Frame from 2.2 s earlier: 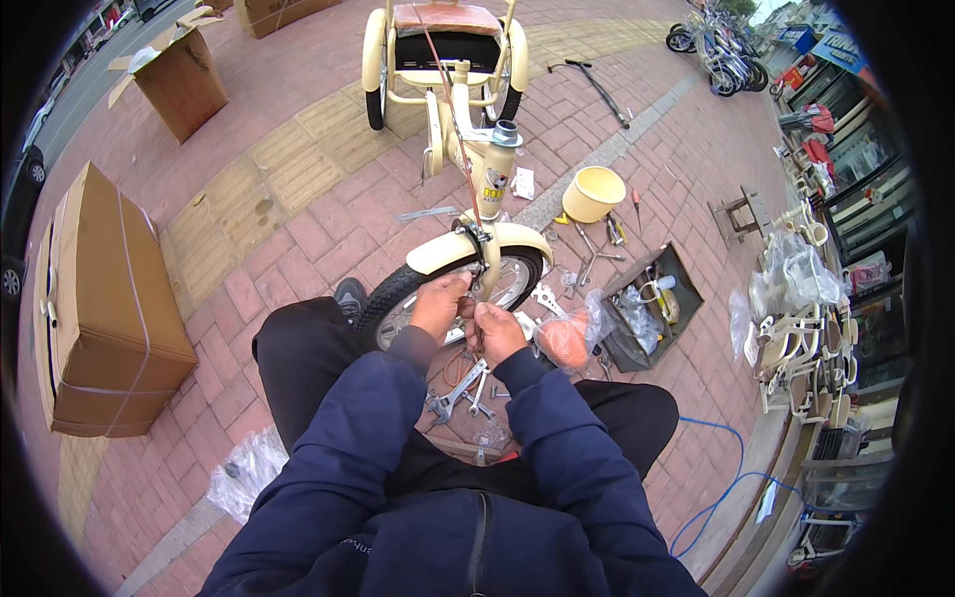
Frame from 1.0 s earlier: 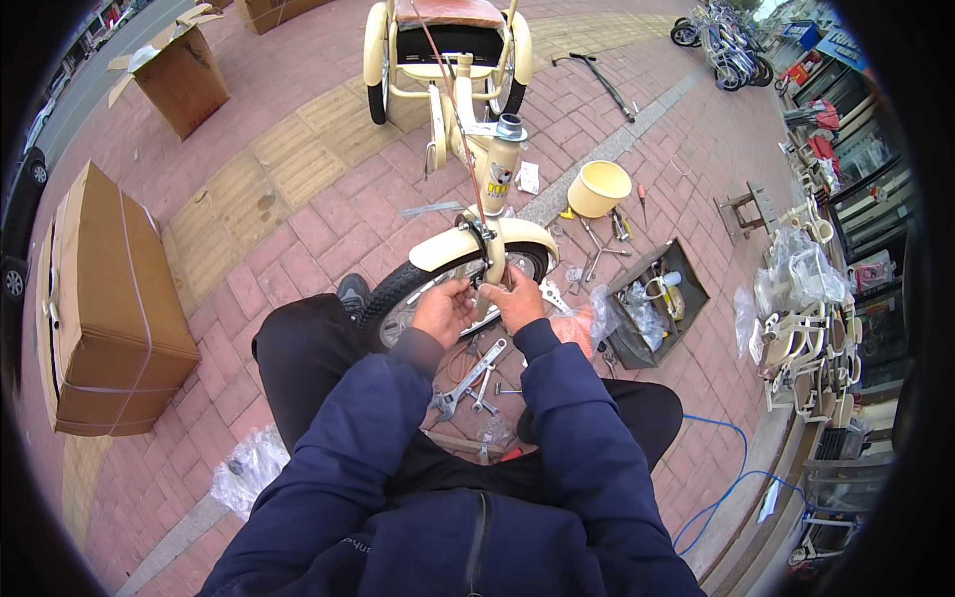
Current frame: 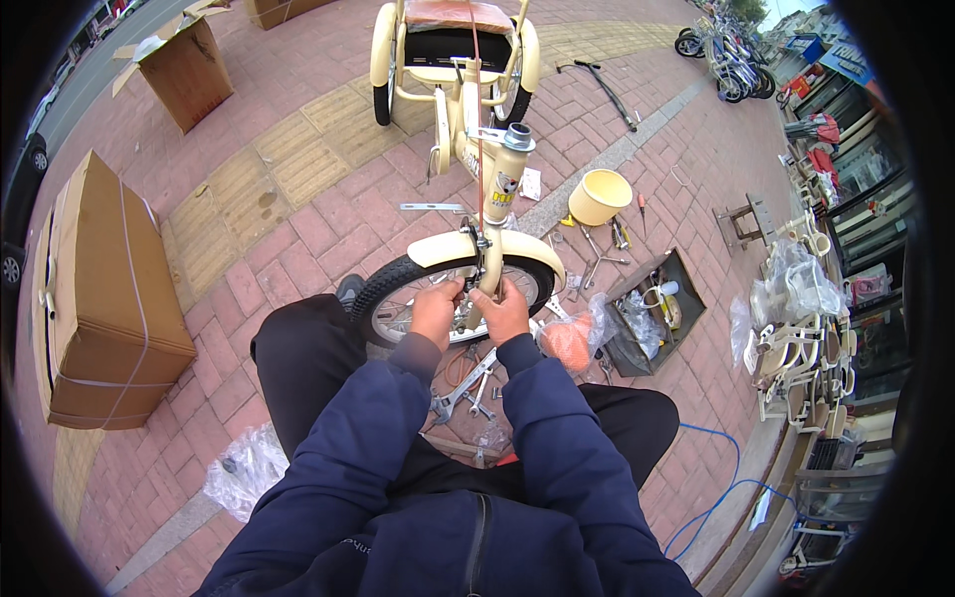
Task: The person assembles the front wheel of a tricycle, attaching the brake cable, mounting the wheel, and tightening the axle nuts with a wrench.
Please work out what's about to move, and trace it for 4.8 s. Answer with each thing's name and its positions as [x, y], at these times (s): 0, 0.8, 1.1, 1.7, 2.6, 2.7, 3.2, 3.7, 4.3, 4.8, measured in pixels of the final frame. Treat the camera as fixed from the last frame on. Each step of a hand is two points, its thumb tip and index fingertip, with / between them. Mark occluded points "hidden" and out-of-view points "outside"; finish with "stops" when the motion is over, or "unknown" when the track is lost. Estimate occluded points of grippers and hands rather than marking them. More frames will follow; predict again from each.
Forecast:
small silver wrench: hidden hidden hidden hidden hidden hidden hidden [515, 290] [487, 294] [485, 292]
right hand: [472, 289]/[482, 280] [460, 285]/[484, 283] [462, 289]/[484, 284] [464, 290]/[485, 287] [466, 282]/[486, 286] [467, 283]/[486, 286] [467, 284]/[486, 287] [501, 292]/[506, 301] [484, 301]/[493, 305] [487, 301]/[498, 309]

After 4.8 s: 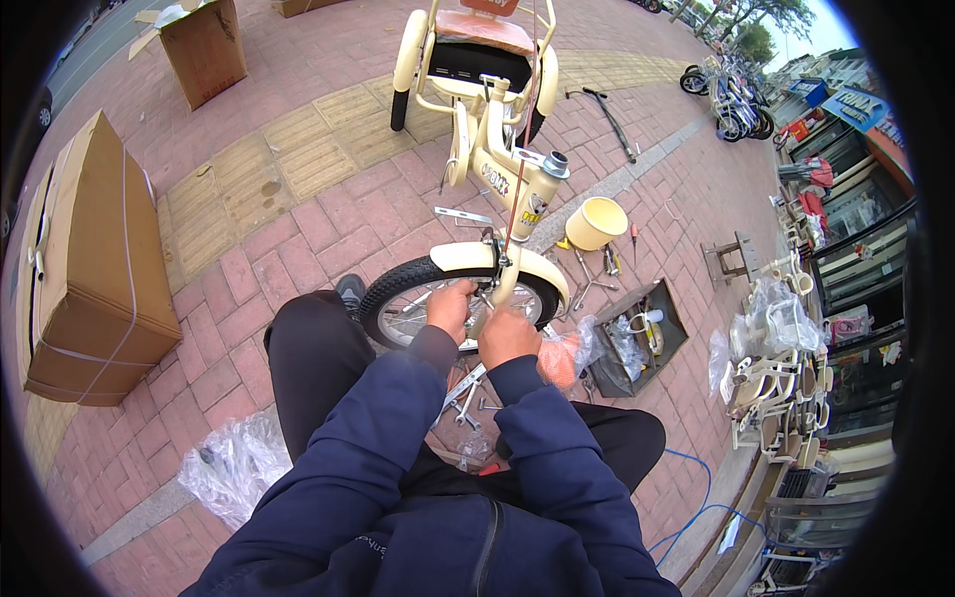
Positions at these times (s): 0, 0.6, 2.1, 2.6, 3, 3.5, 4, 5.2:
small silver wrench: [488, 304] [485, 308] [479, 310] [483, 310] [490, 308] [490, 306] [483, 307] [474, 327]
right hand: [489, 313]/[498, 322] [481, 313]/[488, 320] [482, 309]/[469, 320] [487, 307]/[477, 316] [493, 315]/[502, 319] [493, 312]/[501, 319] [481, 310]/[468, 328] [478, 323]/[462, 347]

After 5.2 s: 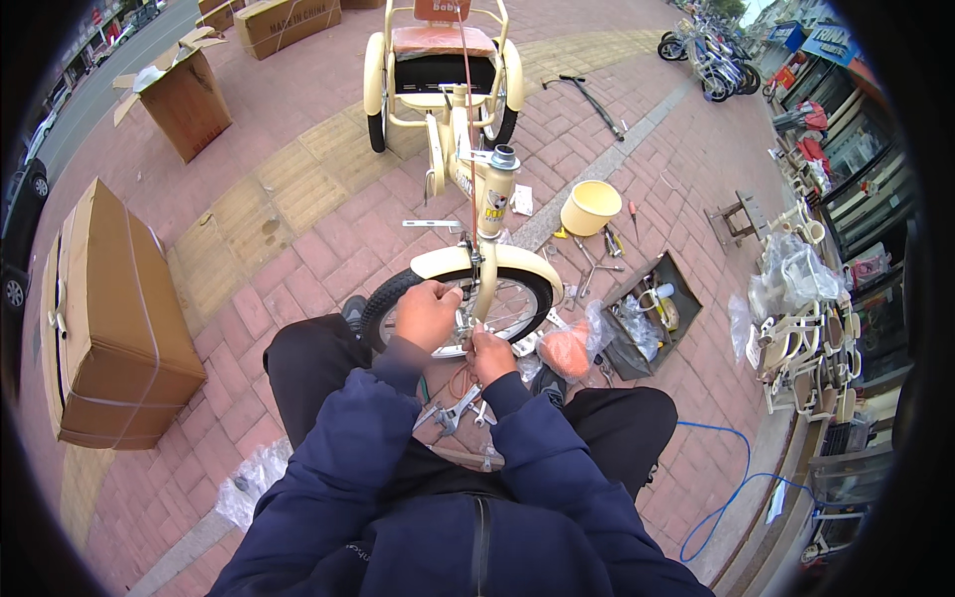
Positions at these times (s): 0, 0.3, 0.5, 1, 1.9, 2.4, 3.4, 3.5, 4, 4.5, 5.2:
small silver wrench: [473, 328] [515, 323] [508, 313] [489, 289] [511, 296] [513, 281] hidden hidden hidden hidden hidden
left hand: [455, 290]/[443, 294] [433, 281]/[417, 255] [456, 288]/[447, 235] [467, 297]/[458, 250] [473, 296]/[459, 254] [471, 296]/[458, 253] [477, 280]/[457, 238] [485, 271]/[470, 224] [503, 249]/[487, 228] [501, 265]/[486, 242] [511, 268]/[500, 244]
right hand: [476, 324]/[464, 349] [505, 328]/[503, 345] [506, 324]/[508, 332] [495, 297]/[506, 302] [497, 301]/[503, 311] [489, 280]/[494, 287] [499, 362]/[506, 370] [493, 372]/[502, 379] [523, 255]/[508, 284] [503, 260]/[499, 281] [494, 189]/[523, 165]

